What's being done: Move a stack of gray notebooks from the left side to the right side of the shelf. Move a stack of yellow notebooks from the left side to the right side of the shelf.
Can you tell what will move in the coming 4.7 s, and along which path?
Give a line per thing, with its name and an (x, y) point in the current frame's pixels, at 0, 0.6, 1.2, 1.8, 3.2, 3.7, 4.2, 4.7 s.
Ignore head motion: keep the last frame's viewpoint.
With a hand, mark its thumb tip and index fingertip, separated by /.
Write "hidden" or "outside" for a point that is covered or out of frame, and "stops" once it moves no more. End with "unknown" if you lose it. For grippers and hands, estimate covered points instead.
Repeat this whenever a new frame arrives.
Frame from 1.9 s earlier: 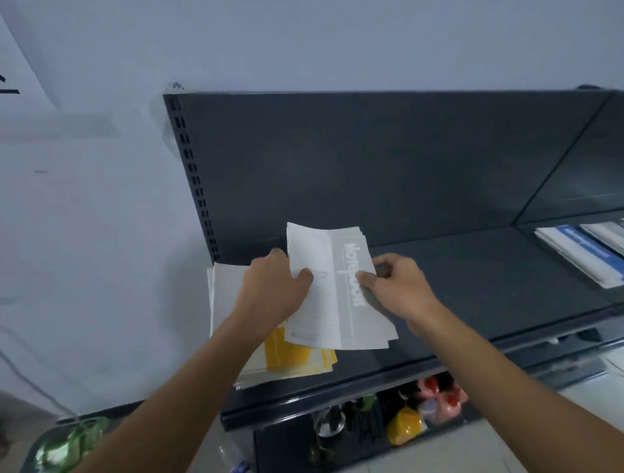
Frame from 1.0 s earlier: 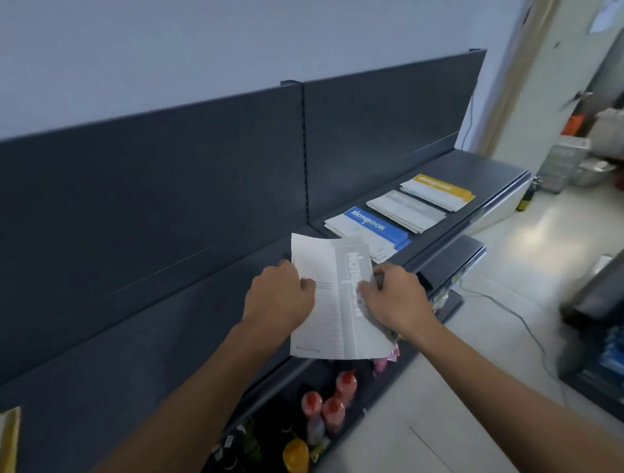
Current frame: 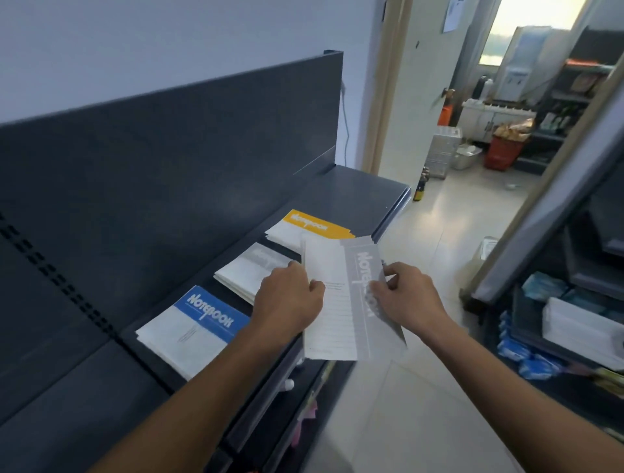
stack of gray notebooks: (346, 297) (426, 226) (391, 189) (358, 189) (354, 186) hidden hidden hidden
left hand: (314, 275)/(300, 283) (393, 216)/(385, 224) (363, 194)/(363, 198) (336, 201)/(335, 205) (295, 240)/(283, 247) outside outside unknown
right hand: (375, 280)/(377, 280) (436, 217)/(431, 214) (390, 190)/(390, 187) (352, 189)/(353, 189) (300, 231)/(287, 230) (214, 418)/(192, 422) outside unknown

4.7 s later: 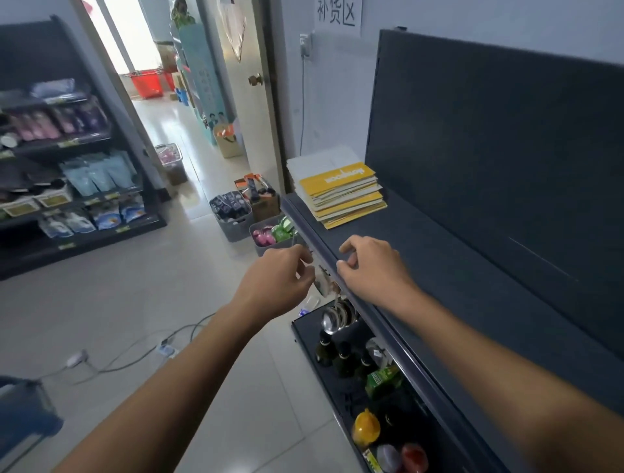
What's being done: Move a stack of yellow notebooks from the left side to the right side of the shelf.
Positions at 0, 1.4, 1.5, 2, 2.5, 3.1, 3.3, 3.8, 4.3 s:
stack of yellow notebooks: (330, 171) (330, 171) (330, 171) (325, 169) (320, 173) (318, 172) (323, 170) (340, 183) (389, 255)
left hand: (313, 264)/(312, 260) (318, 155)/(324, 157) (323, 151)/(328, 152) (322, 155)/(316, 150) (321, 154)/(316, 155) (312, 150)/(313, 151) (319, 150)/(323, 149) (343, 154)/(349, 152) (396, 218)/(406, 208)
right hand: (338, 259)/(340, 253) (334, 176)/(339, 175) (338, 177)/(343, 176) (336, 176)/(333, 180) (328, 176)/(340, 182) (331, 175)/(346, 181) (333, 171)/(350, 180) (351, 181)/(356, 185) (404, 260)/(412, 268)

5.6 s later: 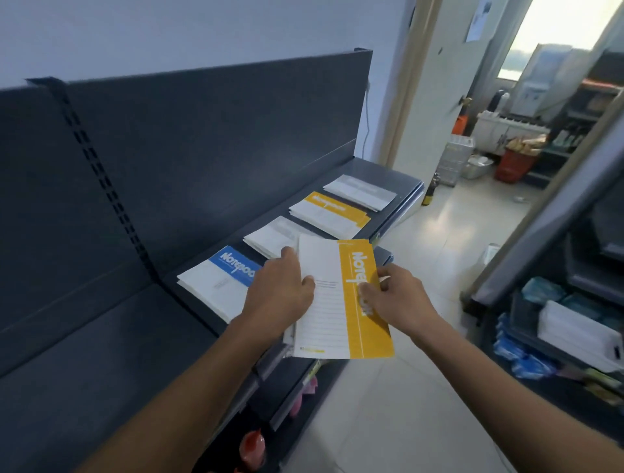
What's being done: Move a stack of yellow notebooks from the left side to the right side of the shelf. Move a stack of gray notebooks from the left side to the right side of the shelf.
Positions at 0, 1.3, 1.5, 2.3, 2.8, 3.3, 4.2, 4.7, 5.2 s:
stack of yellow notebooks: (338, 297) (442, 170) (428, 164) (403, 157) (404, 157) (410, 151) (401, 147) hidden hidden
left hand: (310, 271)/(295, 259) (414, 170)/(407, 168) (402, 166)/(396, 166) (380, 170)/(370, 169) (378, 175)/(369, 170) (374, 163)/(366, 160) (332, 217)/(320, 217) (287, 336)/(270, 339) outside
right hand: (361, 282)/(369, 278) (444, 172)/(442, 168) (426, 166)/(423, 163) (396, 165)/(399, 166) (390, 167)/(397, 167) (384, 157)/(379, 157) (338, 196)/(329, 197) (295, 297)/(286, 299) outside

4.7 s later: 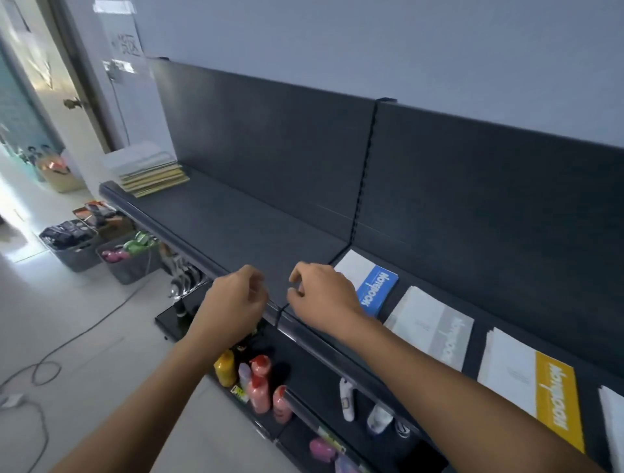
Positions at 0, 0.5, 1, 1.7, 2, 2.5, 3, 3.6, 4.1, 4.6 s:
stack of gray notebooks: (138, 158) (138, 158) (138, 158) (138, 158) (138, 158) (138, 158) (135, 161) (133, 165) (127, 164) (126, 158)
left hand: (263, 287)/(263, 277) (157, 241)/(160, 238) (68, 212)/(72, 210) (28, 179)/(35, 178) (52, 168)/(58, 167) (93, 146)/(99, 146) (128, 145)/(129, 143) (121, 152)/(124, 153) (116, 148)/(116, 151) (119, 139)/(121, 140)
right hand: (292, 285)/(294, 282) (189, 234)/(192, 233) (111, 206)/(114, 205) (69, 174)/(73, 175) (87, 167)/(92, 167) (120, 158)/(125, 159) (137, 159)/(149, 163) (134, 165)/(136, 170) (130, 164)/(141, 164) (127, 153)/(137, 157)

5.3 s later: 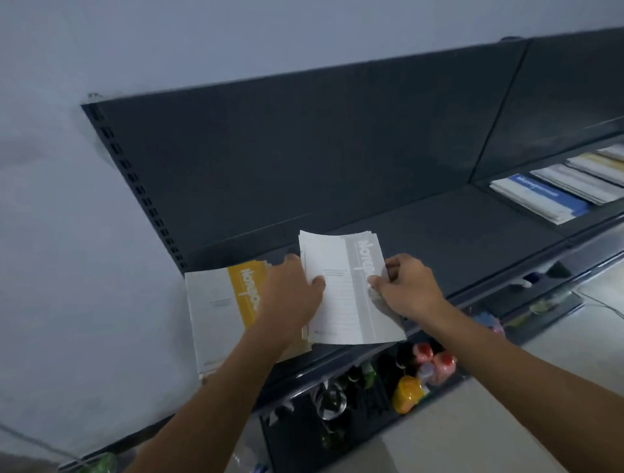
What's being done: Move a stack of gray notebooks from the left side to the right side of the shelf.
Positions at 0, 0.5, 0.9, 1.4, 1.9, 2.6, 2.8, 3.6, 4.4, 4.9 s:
stack of gray notebooks: (347, 288) (494, 267) (575, 257) (611, 224) outside outside outside (599, 175) (614, 168) outside
left hand: (317, 271)/(303, 268) (470, 252)/(448, 247) (549, 242)/(530, 236) (586, 208)/(567, 201) outside/(605, 188) outside (613, 172)/(604, 173) (569, 174)/(568, 175) (581, 167)/(577, 172) (599, 182)/(586, 185)
right hand: (369, 276)/(382, 270) (517, 258)/(529, 253) (595, 249)/(611, 248) outside outside outside outside (594, 171)/(597, 170) (598, 165)/(589, 158) (597, 180)/(580, 177)

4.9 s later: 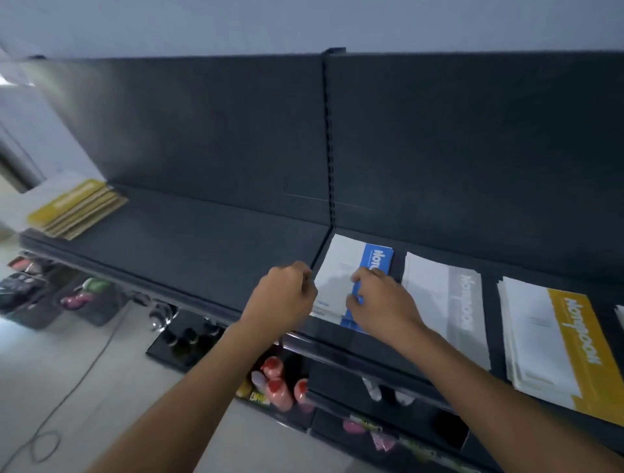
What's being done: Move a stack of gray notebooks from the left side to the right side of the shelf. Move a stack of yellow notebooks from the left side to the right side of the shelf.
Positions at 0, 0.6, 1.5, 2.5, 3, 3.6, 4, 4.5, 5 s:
stack of yellow notebooks: (54, 198) (54, 198) (54, 198) (54, 198) (52, 197) (53, 204) (48, 209) (38, 203) (59, 199)
left hand: (308, 280)/(309, 277) (65, 292)/(73, 291) outside (18, 179)/(30, 180) (37, 180)/(40, 182) (38, 195)/(36, 195) (39, 189)/(32, 192) (30, 183)/(22, 183) (47, 180)/(50, 185)
right hand: (351, 288)/(354, 275) (103, 279)/(110, 268) outside (48, 194)/(57, 191) (57, 193)/(69, 201) (58, 200)/(73, 202) (54, 207)/(68, 213) (48, 205)/(56, 209) (63, 195)/(66, 198)

